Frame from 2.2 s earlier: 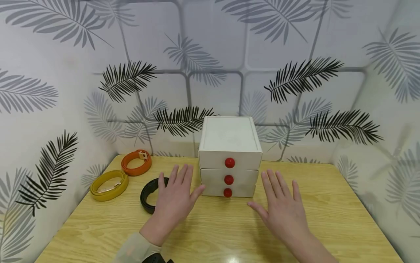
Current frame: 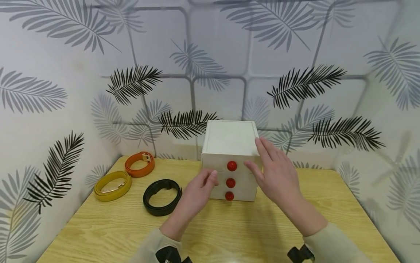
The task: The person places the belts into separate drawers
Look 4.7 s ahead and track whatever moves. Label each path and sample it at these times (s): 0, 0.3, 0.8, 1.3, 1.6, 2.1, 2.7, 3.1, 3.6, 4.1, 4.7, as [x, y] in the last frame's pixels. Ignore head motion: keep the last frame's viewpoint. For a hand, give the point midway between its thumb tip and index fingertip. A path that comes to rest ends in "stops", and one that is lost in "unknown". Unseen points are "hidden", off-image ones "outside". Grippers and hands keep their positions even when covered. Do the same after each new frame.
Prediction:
white drawer with red knob: [232, 163] [232, 163] [232, 163] [232, 163] [232, 163] [232, 163] [232, 164] [237, 164] stops
left hand: [218, 171] [220, 172] [225, 172] [228, 171] [230, 170] [233, 170] [234, 170] [240, 170] [243, 168] stops
right hand: [250, 150] [249, 145] [248, 137] [250, 133] [250, 131] [251, 133] [253, 137] [259, 137] stops

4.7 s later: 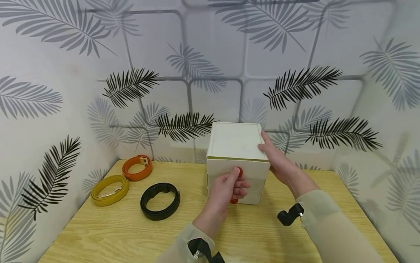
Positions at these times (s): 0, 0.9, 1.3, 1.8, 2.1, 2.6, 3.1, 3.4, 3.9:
white drawer with red knob: [238, 167] [239, 171] [239, 173] [239, 174] [239, 176] [240, 178] [239, 179] stops
left hand: [241, 171] [242, 176] [242, 179] [243, 182] [243, 185] [243, 189] [243, 192] [244, 194] [244, 198]

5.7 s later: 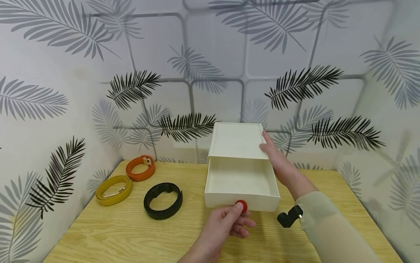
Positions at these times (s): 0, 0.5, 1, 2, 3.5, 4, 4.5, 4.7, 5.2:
left hand: [245, 202] [245, 204] [245, 210] [235, 215] [201, 207] [187, 199] [182, 196] [180, 196] [178, 198]

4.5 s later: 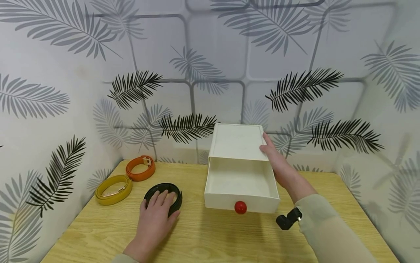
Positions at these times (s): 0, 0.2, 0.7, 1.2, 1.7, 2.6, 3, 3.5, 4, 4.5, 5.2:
coiled black belt: [163, 199] [163, 199] [163, 199] [162, 200] [162, 200] [162, 199] [162, 197] [164, 193] [166, 184] [172, 174] [188, 162]
left hand: [181, 196] [180, 197] [178, 198] [177, 201] [177, 202] [177, 202] [176, 198] [177, 193] [178, 186] [183, 179] [197, 171]

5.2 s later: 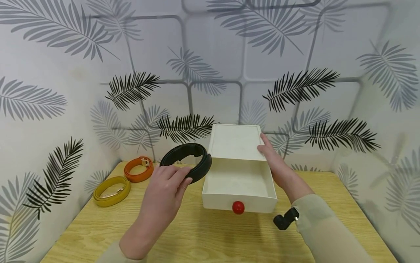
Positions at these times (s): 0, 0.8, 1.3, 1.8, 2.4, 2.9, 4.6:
coiled black belt: [186, 163] [216, 166] [227, 171] [234, 175] [236, 178] stops
left hand: [194, 172] [222, 175] [232, 179] [238, 180] [240, 179] [241, 176] [242, 180]

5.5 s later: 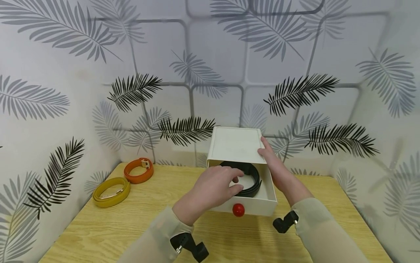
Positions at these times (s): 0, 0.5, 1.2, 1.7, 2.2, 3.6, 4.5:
left hand: [241, 178] [241, 175] [237, 172] [238, 175] [240, 180] [250, 217] [246, 210]

